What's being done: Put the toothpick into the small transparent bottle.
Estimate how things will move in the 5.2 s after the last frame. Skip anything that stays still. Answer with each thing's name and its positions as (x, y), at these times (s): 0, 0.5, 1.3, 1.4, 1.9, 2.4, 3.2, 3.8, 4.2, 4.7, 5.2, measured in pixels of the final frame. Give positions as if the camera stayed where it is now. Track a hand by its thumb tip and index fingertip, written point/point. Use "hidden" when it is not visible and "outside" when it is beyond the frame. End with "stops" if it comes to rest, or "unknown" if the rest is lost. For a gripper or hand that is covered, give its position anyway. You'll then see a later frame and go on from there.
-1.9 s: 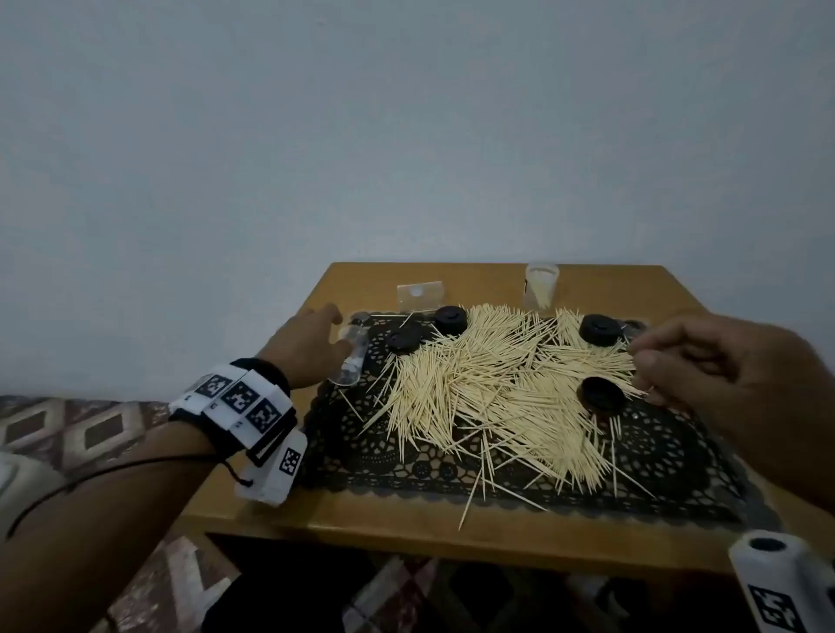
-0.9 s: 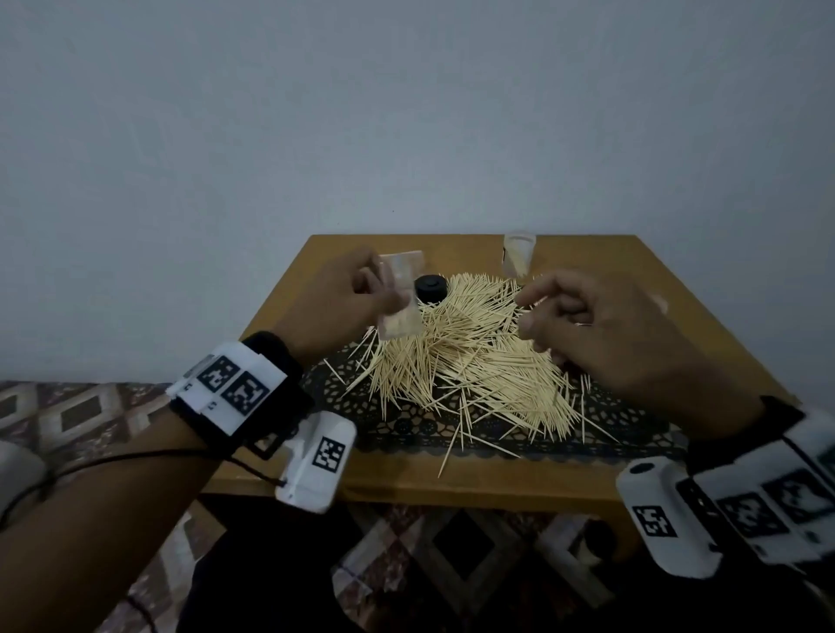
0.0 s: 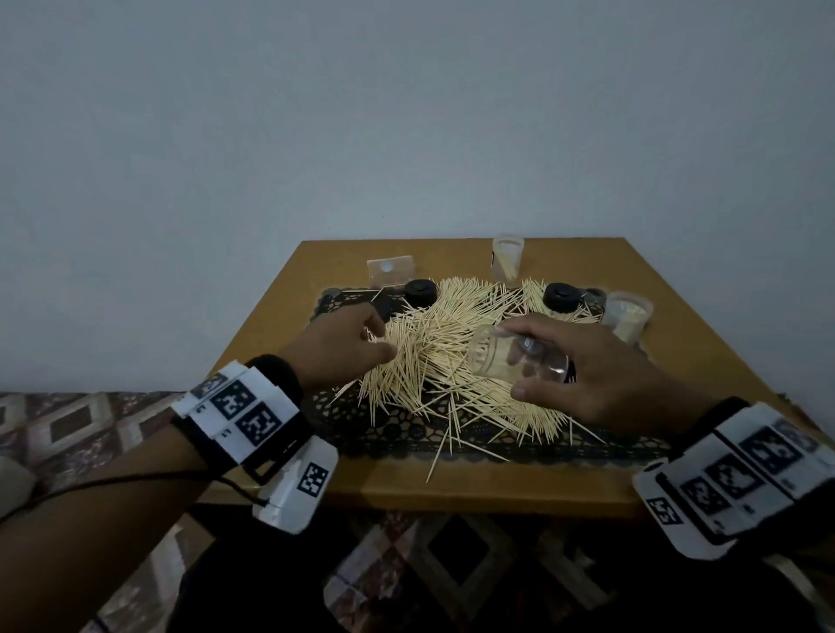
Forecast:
small transparent bottle: (518, 356) (521, 339) (527, 339) (525, 340) (525, 326) (522, 325) (508, 308) (494, 326) (490, 329) (493, 321) (493, 321)
bunch of toothpicks: hidden hidden (410, 338) (410, 336) (412, 333) (408, 321) (438, 298) (467, 325) (469, 326) (468, 323) (474, 320)
left hand: (399, 345)/(385, 335) (434, 377)/(378, 334) (410, 354)/(393, 337) (408, 352)/(394, 336) (402, 345)/(391, 340) (398, 329)/(388, 331) (438, 309)/(424, 308) (467, 341)/(459, 314) (470, 324)/(461, 305) (448, 333)/(460, 302) (468, 317)/(456, 308)
right hand: (508, 392)/(491, 329) (508, 371)/(501, 315) (513, 370)/(507, 324) (510, 369)/(505, 322) (510, 358)/(506, 310) (509, 355)/(505, 309) (502, 333)/(496, 285) (495, 355)/(484, 302) (488, 358)/(485, 312) stops

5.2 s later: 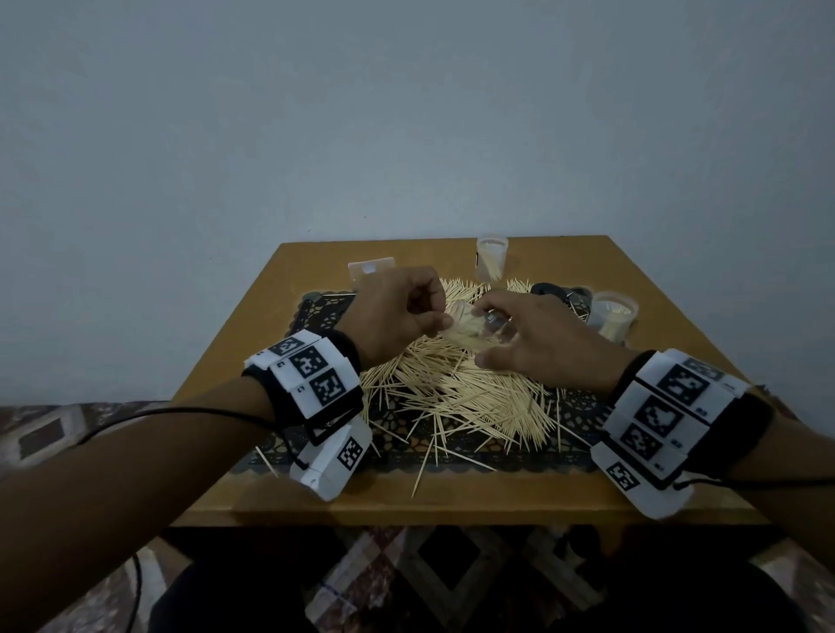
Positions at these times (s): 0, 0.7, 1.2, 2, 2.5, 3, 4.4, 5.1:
small transparent bottle: (478, 325) (497, 330) (501, 331) (498, 336) (496, 335) (488, 328) (475, 332) (480, 325)
bunch of toothpicks: hidden hidden (385, 363) (391, 354) (386, 344) (390, 323) (453, 326) (462, 324)
left hand: (451, 321)/(439, 313) (356, 461)/(370, 359) (383, 399)/(386, 354) (382, 376)/(379, 358) (370, 359)/(372, 350) (375, 332)/(371, 323) (448, 337)/(445, 314) (442, 317)/(451, 310)
right hand: (470, 360)/(470, 313) (484, 366)/(483, 317) (490, 366)/(490, 320) (489, 372)/(487, 325) (487, 372)/(483, 323) (482, 361)/(478, 316) (475, 364)/(466, 316) (479, 356)/(475, 314)

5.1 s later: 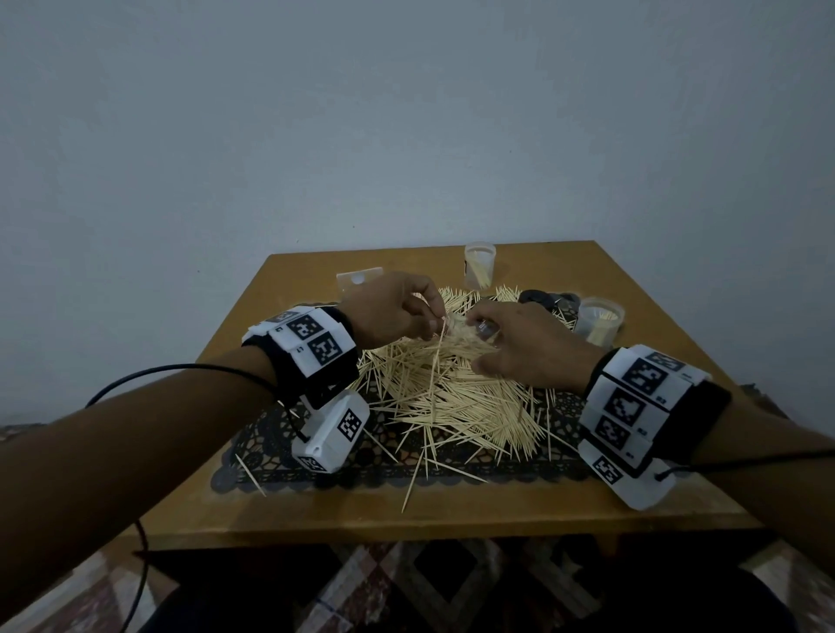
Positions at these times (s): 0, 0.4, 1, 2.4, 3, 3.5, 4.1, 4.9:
small transparent bottle: (468, 334) (462, 335) (472, 333) (460, 328) (464, 324) (499, 317) stops
left hand: (430, 328)/(439, 320) (436, 328)/(440, 306) (396, 354)/(447, 332) (365, 348)/(435, 325) (377, 362)/(425, 316) (426, 473)/(445, 423) (435, 597)/(476, 503) (416, 532)/(447, 448)
right hand: (468, 366)/(464, 323) (459, 368)/(456, 324) (467, 368)/(462, 322) (454, 367)/(450, 319) (456, 365)/(454, 317) (485, 358)/(487, 314) stops

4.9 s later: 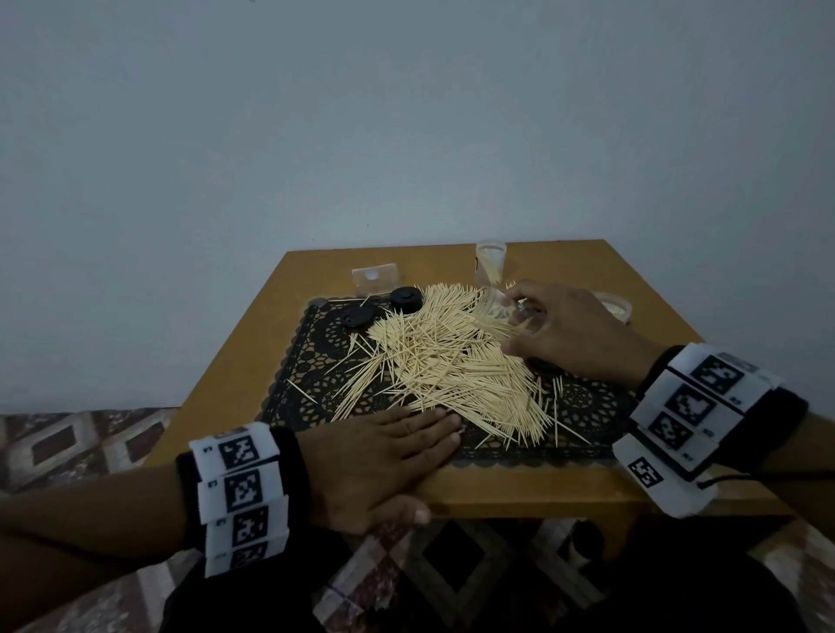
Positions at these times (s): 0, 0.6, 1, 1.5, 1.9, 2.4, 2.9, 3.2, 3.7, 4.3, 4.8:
small transparent bottle: (510, 309) (514, 303) (509, 303) (509, 310) (520, 305) (525, 304) (527, 304) (522, 308) (529, 308) (528, 309) (518, 314)
left hand: (429, 508)/(458, 432) (404, 415)/(424, 363) (287, 474)/(290, 418) (400, 456)/(361, 397) (336, 414)/(305, 370) (375, 383)/(351, 352) (403, 346)/(403, 351) (341, 393)/(343, 403) (380, 365)/(371, 367) (435, 382)/(394, 341) (439, 372)/(424, 326)
right hand: (497, 350)/(498, 306) (501, 343)/(502, 299) (496, 342)/(499, 297) (497, 349)/(500, 302) (508, 345)/(511, 304) (510, 345)/(513, 304) (513, 344)/(515, 302) (508, 346)/(512, 304) (512, 349)/(513, 305) (514, 351)/(513, 307) (504, 352)/(502, 308)

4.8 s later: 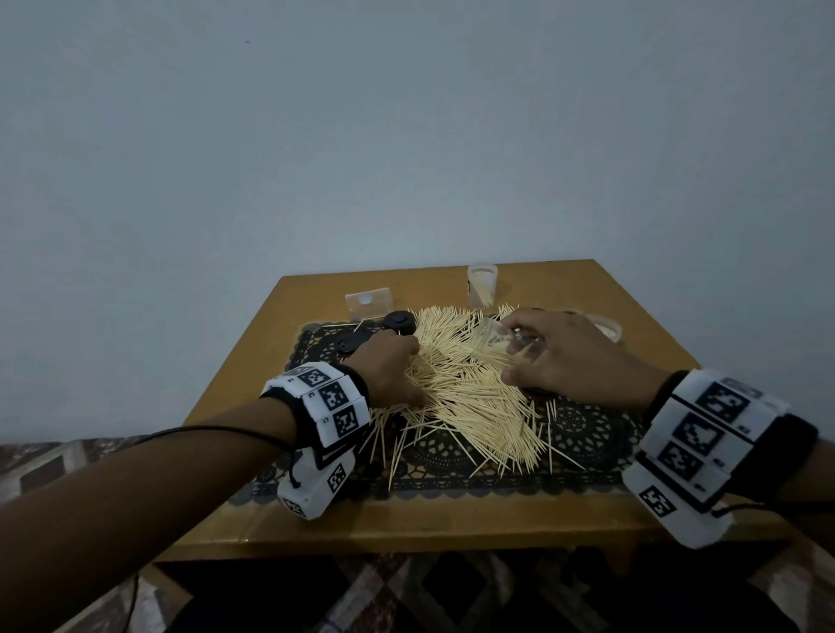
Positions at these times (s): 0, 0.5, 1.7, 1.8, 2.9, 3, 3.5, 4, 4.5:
small transparent bottle: (509, 339) (504, 349) (495, 360) (491, 358) (465, 355) stops
bunch of toothpicks: (423, 369) (419, 368) (412, 364) (410, 361) (432, 362) (438, 363) (447, 361) (458, 365) (457, 367)
left hand: (433, 398)/(418, 351) (422, 391)/(414, 346) (406, 369)/(397, 364) (407, 367)/(396, 361) (416, 368)/(406, 362) (422, 371)/(413, 365) (434, 357)/(434, 346) (416, 346)/(435, 339) (393, 386)/(463, 366)
right hand: (495, 378)/(493, 334) (490, 386)/(487, 343) (488, 396)/(483, 352) (488, 395)/(481, 350) (468, 392)/(458, 347) (464, 392)/(454, 349) (463, 391)/(459, 347) (464, 387)/(461, 344) (462, 390)/(451, 346)

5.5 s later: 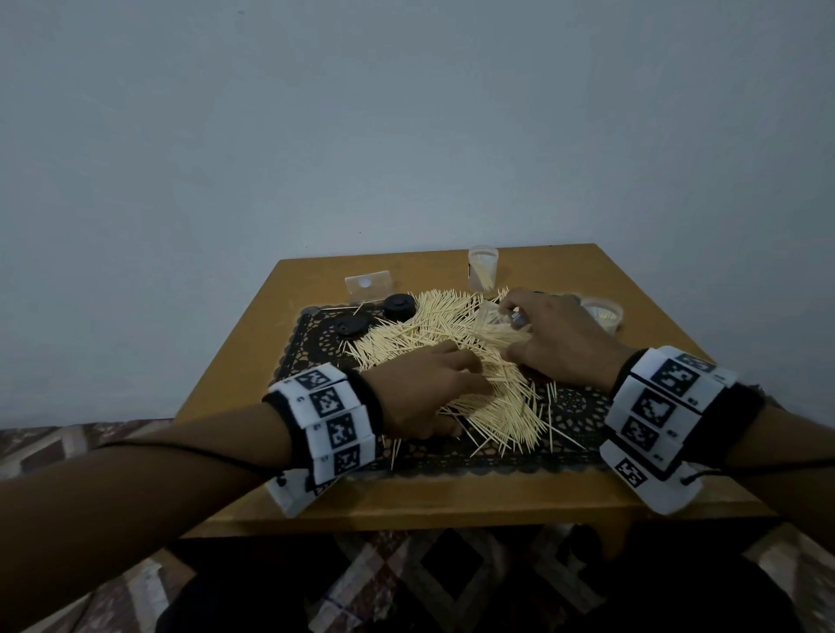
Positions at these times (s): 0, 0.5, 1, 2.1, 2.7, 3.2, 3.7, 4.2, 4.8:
small transparent bottle: (501, 317) (517, 312) (521, 313) (523, 312) (515, 312) (506, 315) (488, 329) (468, 335) (458, 338)
bunch of toothpicks: hidden hidden (507, 395) (496, 371) (486, 349) (439, 320) (410, 331) (432, 336) (439, 338)
left hand: (463, 426)/(495, 381) (477, 416)/(544, 390) (477, 413)/(511, 396) (484, 390)/(479, 383) (472, 362)/(471, 356) (424, 321)/(424, 320) (391, 328)/(383, 328) (409, 334)/(403, 337) (427, 344)/(434, 312)
right hand: (497, 355)/(497, 313) (512, 348)/(516, 311) (513, 355)/(517, 314) (515, 351)/(518, 309) (507, 348)/(510, 304) (497, 355)/(497, 311) (484, 371)/(478, 324) (468, 376)/(464, 331) (461, 374)/(455, 326)

